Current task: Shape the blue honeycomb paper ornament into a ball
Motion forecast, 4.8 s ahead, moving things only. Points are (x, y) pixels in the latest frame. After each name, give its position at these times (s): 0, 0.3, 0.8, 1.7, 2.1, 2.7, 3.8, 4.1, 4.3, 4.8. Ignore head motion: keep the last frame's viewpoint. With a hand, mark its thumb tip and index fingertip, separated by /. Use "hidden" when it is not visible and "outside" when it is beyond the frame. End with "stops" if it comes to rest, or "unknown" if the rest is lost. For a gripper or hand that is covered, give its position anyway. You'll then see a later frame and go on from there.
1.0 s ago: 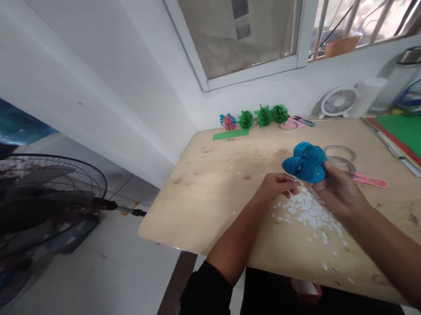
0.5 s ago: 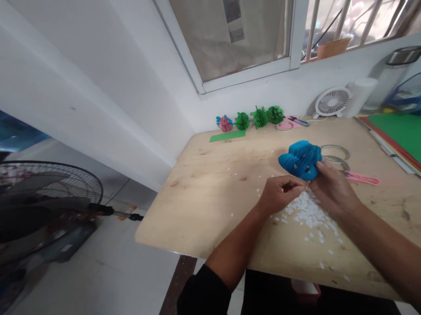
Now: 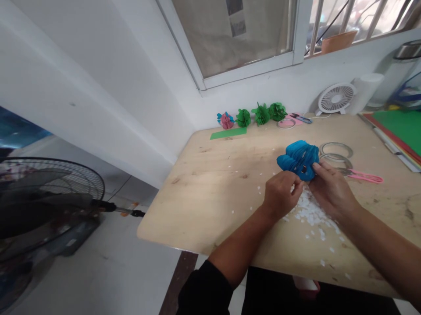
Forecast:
blue honeycomb paper ornament: (299, 159) (300, 159) (299, 159) (290, 163) stops
left hand: (301, 182)/(299, 187) (307, 187)/(307, 191) (301, 181)/(304, 178) (304, 181)/(303, 186) (302, 181)/(300, 190) (297, 181)/(298, 181) (296, 181)/(297, 181) (294, 180)/(296, 179) (299, 180)/(299, 176) (301, 181)/(301, 178)
right hand: (311, 162)/(308, 160) (312, 161)/(309, 159) (310, 163)/(308, 160) (302, 167)/(298, 163) (300, 169)/(297, 167) (306, 166)/(301, 164) (301, 170)/(299, 163) stops

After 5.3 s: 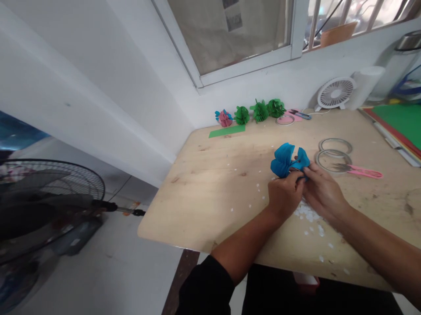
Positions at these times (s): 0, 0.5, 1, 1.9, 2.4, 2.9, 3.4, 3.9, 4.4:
blue honeycomb paper ornament: (289, 161) (289, 162) (289, 162) (290, 162) (288, 163) (291, 162) (290, 163) (292, 161) (303, 157)
left hand: (302, 179)/(302, 176) (302, 180)/(300, 178) (302, 180)/(300, 176) (300, 177)/(299, 177) (298, 176)/(298, 178) (301, 179)/(299, 176) (303, 179)/(301, 176) (303, 181)/(303, 179) (303, 183)/(301, 190)
right hand: (301, 167)/(298, 161) (300, 168)/(298, 163) (301, 167)/(299, 163) (302, 166)/(300, 159) (299, 168)/(296, 163) (302, 166)/(301, 161) (301, 167)/(299, 162) (303, 165)/(302, 160) (314, 158)/(313, 151)

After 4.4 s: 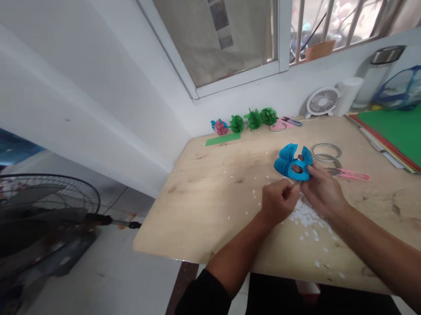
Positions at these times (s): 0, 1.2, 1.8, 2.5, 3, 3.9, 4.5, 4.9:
blue honeycomb paper ornament: (293, 163) (285, 175) (283, 176) (278, 178) (276, 176) stops
left hand: (296, 188)/(294, 195) (284, 175)/(276, 171) (285, 176)/(277, 168) (285, 172)/(279, 167) (283, 170)/(277, 168) (272, 169)/(270, 159) (273, 168)/(271, 157) (278, 170)/(270, 157)
right hand: (304, 163)/(303, 157) (293, 171)/(289, 164) (293, 172)/(289, 163) (286, 183)/(278, 166) (283, 184)/(278, 165) (283, 178)/(274, 177) (283, 179)/(277, 172) (284, 177)/(280, 171)

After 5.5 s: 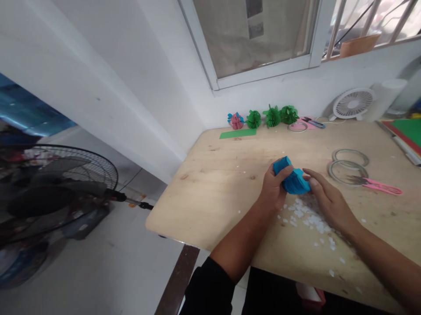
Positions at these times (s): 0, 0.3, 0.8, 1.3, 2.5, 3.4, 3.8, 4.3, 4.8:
blue honeycomb paper ornament: (291, 176) (293, 177) (300, 175) (306, 183) (318, 198) (300, 174) (312, 175) (314, 175) (307, 176)
left hand: (294, 166)/(287, 163) (298, 169)/(287, 162) (295, 186)/(292, 160) (296, 193)/(306, 160) (313, 210)/(322, 168) (306, 185)/(294, 150) (314, 189)/(310, 155) (315, 189)/(306, 156) (314, 189)/(297, 153)
right hand: (309, 179)/(302, 171) (303, 186)/(301, 174) (317, 172)/(308, 174) (314, 174)/(305, 178) (313, 177)/(308, 194) (319, 172)/(310, 166) (303, 188)/(318, 157) (306, 189)/(326, 157) (307, 183)/(317, 158)

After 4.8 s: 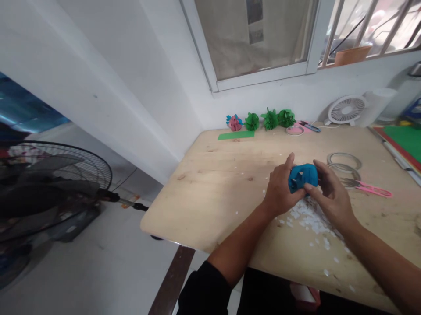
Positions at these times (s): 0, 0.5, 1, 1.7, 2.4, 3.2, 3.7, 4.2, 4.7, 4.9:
blue honeycomb paper ornament: (303, 178) (304, 177) (303, 178) (309, 180) (310, 181) stops
left hand: (309, 190)/(293, 155) (307, 190)/(301, 179) (305, 188)/(302, 174) (306, 191)/(304, 169) (308, 194)/(305, 172) (306, 192)/(307, 175) (306, 193)/(309, 175) (308, 194)/(311, 177) stops

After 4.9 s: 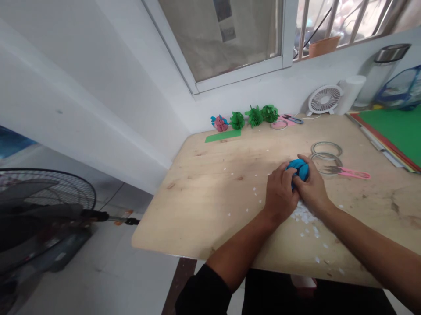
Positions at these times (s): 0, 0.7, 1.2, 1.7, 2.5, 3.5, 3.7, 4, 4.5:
left hand: (296, 186)/(297, 172) (294, 186)/(295, 169) (295, 187)/(294, 166) (292, 186)/(292, 167) (295, 183)/(292, 167) (287, 179)/(288, 170) (285, 179)/(287, 170) (285, 179)/(288, 171) (285, 179)/(292, 172)
right hand: (291, 174)/(297, 156) (293, 172)/(295, 155) (296, 169)/(294, 157) (297, 166)/(292, 157) unknown

